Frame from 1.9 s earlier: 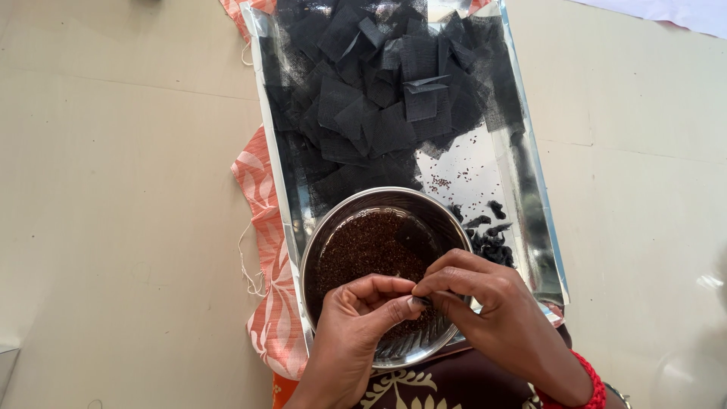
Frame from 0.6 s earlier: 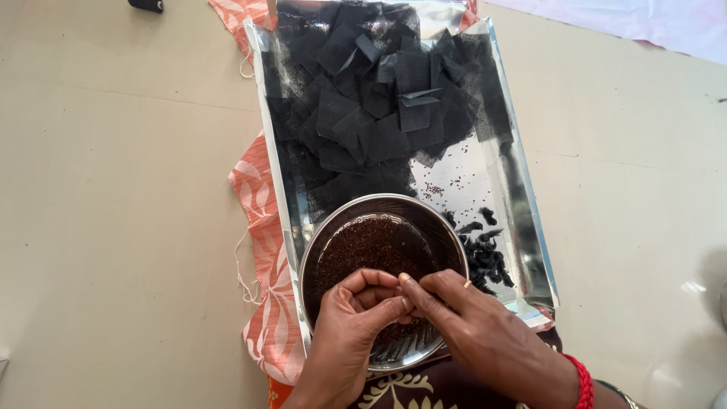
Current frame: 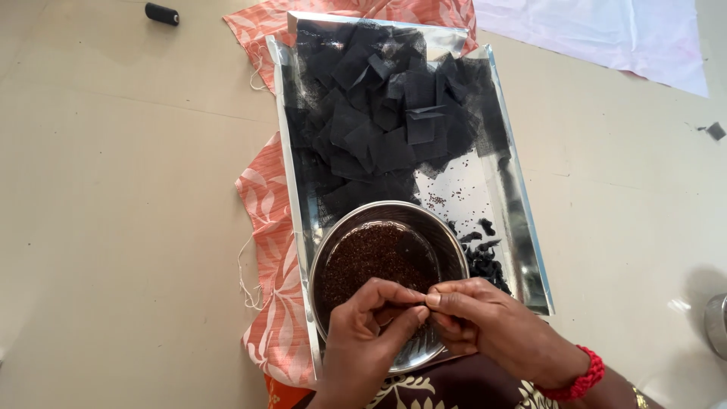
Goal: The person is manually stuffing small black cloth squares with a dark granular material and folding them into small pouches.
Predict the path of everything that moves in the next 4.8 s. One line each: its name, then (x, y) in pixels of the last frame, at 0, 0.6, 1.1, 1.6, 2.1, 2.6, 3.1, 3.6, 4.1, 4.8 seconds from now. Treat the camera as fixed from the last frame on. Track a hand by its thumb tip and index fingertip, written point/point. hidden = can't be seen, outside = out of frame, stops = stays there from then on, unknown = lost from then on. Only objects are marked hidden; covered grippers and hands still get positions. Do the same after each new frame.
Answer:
small black cloth pouch: (427, 302) (424, 305) (423, 305) (433, 315) (412, 311) (415, 320) (428, 329) (428, 337) (479, 298) hidden
left hand: (421, 313)/(415, 302) (415, 306)/(406, 294) (409, 304)/(396, 289) (422, 318)/(409, 305) (409, 310)/(399, 293) (410, 325)/(401, 305) (427, 338)/(416, 322) (415, 336)/(401, 318) (432, 323)/(432, 298) (425, 253)/(411, 229)
right hand: (436, 297)/(450, 323) (445, 327)/(429, 293) (432, 315)/(430, 274) (436, 321)/(451, 330) (435, 338)/(409, 289) (445, 356)/(422, 304) (435, 324)/(447, 352) (435, 356)/(437, 333) (482, 305)/(495, 322) (466, 281)/(469, 247)

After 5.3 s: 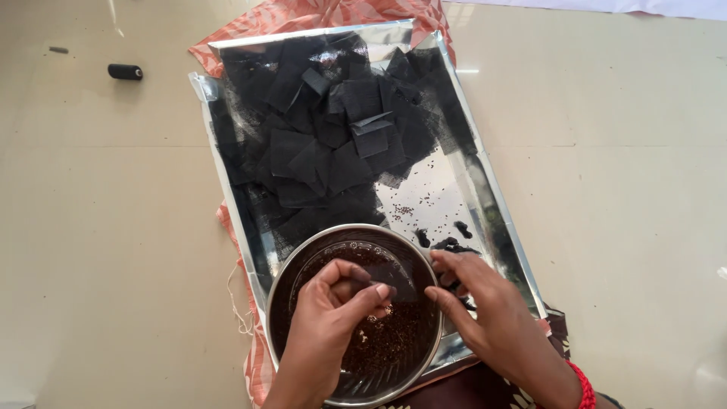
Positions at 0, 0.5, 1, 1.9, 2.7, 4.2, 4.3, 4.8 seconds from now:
black cloth square: (390, 282) (376, 303) (339, 306) (339, 316) (331, 317) (349, 312) (350, 310) (340, 317)
left hand: (379, 287)/(371, 280) (353, 295)/(367, 292) (321, 297)/(331, 286) (326, 306)/(345, 294) (320, 311)/(337, 295) (339, 305)/(346, 289) (339, 303)/(347, 291) (321, 313)/(335, 297)
right hand: (432, 292)/(433, 252) (402, 301)/(394, 284) (374, 333)/(371, 306) (399, 297)/(381, 301) (392, 320)/(374, 314) (582, 229)/(582, 232) (591, 240)/(587, 203) (465, 270)/(442, 252)

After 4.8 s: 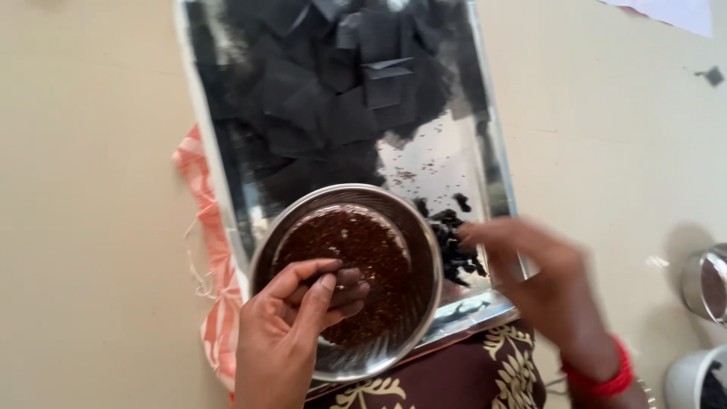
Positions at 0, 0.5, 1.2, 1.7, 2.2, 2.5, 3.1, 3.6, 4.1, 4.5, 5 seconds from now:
black cloth square: (345, 286) (347, 289) (374, 307) (372, 308) (377, 306) (371, 308) (376, 307) (376, 305) (373, 296) (358, 286) (365, 295)
left hand: (325, 280)/(338, 264) (323, 291)/(339, 271) (364, 301)/(381, 287) (363, 301)/(380, 287) (357, 298)/(374, 285) (362, 303)/(378, 288) (363, 304)/(379, 291) (366, 307)/(379, 289) (366, 300)/(375, 287) (346, 290)/(351, 277) (346, 297)/(353, 280)
right hand: (485, 249)/(465, 228) (394, 335)/(372, 320) (398, 303)/(386, 292) (400, 308)/(390, 295) (419, 300)/(406, 284) (400, 310)/(389, 291) (393, 302)/(384, 288) (393, 299)/(389, 293) (396, 295)/(385, 274) (357, 351)/(367, 297) (388, 315)/(382, 306)

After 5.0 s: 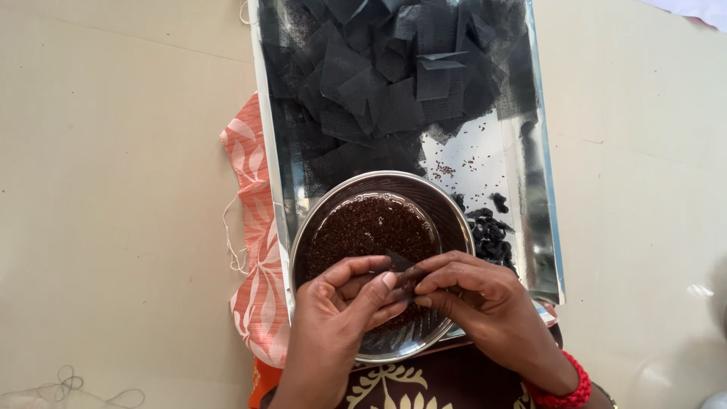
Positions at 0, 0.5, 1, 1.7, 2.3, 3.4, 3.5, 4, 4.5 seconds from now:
black cloth square: (404, 279) (405, 287) (402, 288) (405, 288) (414, 286) (423, 285) (426, 285) stops
left hand: (387, 279)/(392, 264) (383, 284)/(389, 283) (389, 285)/(392, 280) (391, 287)/(396, 279) (398, 288)/(405, 283) (411, 295)/(408, 270) (410, 293)/(403, 267) (417, 295)/(417, 268) (416, 292)/(409, 276)
right hand: (426, 302)/(420, 292) (432, 304)/(422, 288) (422, 304)/(410, 280) (427, 300)/(423, 289) (438, 288)/(433, 281) (440, 289)/(435, 268) (441, 291)/(436, 270) (442, 287)/(439, 265) (440, 287)/(437, 263)

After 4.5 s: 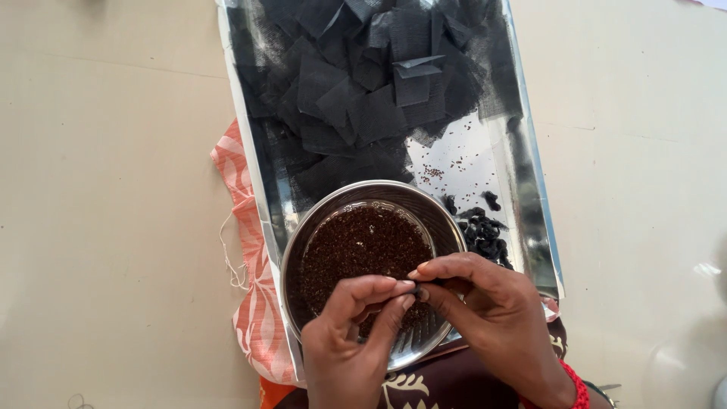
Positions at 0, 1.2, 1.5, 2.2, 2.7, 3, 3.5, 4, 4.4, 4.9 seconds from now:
black cloth square: (417, 291) (415, 289) (415, 287) (415, 304) (410, 309) (398, 309) (409, 312) (414, 305) (413, 313) (409, 311)
left hand: (404, 302)/(395, 287) (406, 293)/(406, 278) (401, 297)/(400, 285) (401, 308)/(407, 294) (404, 306)/(395, 293) (399, 306)/(382, 285) (400, 313)/(387, 295) (406, 314)/(389, 294) (402, 316)/(389, 295) (397, 310)/(378, 292)
right hand: (429, 295)/(424, 271) (431, 297)/(419, 273) (418, 306)/(407, 272) (427, 304)/(421, 296) (418, 315)/(408, 298) (421, 340)/(389, 300) (428, 324)/(418, 298) (424, 301)/(420, 294) (431, 337)/(420, 306) (420, 319)/(414, 267)

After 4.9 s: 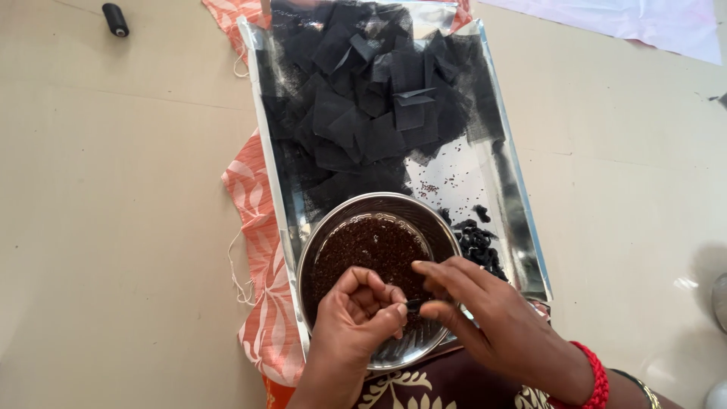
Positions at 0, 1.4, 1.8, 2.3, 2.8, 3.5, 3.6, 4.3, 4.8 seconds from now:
black cloth square: (413, 308) (426, 309) (432, 316) (479, 216) hidden hidden hidden hidden hidden
black cloth square: (384, 137) (384, 137) (384, 137) (384, 137) (389, 136) (409, 250) (404, 269) (373, 290) (405, 304)
left hand: (402, 307)/(384, 291) (424, 315)/(414, 311) (428, 316)/(413, 301) (418, 304)/(415, 273) (412, 301)/(414, 287) (383, 260)/(402, 254) (383, 269)/(392, 257) (362, 287)/(372, 277) (400, 296)/(412, 289)
right hand: (424, 311)/(416, 265) (431, 307)/(447, 329) (439, 310)/(448, 333) (482, 229)/(490, 223) (389, 153)/(384, 143) (432, 283)/(423, 256) (424, 315)/(413, 277) (418, 340)/(401, 330) (431, 302)/(419, 294)

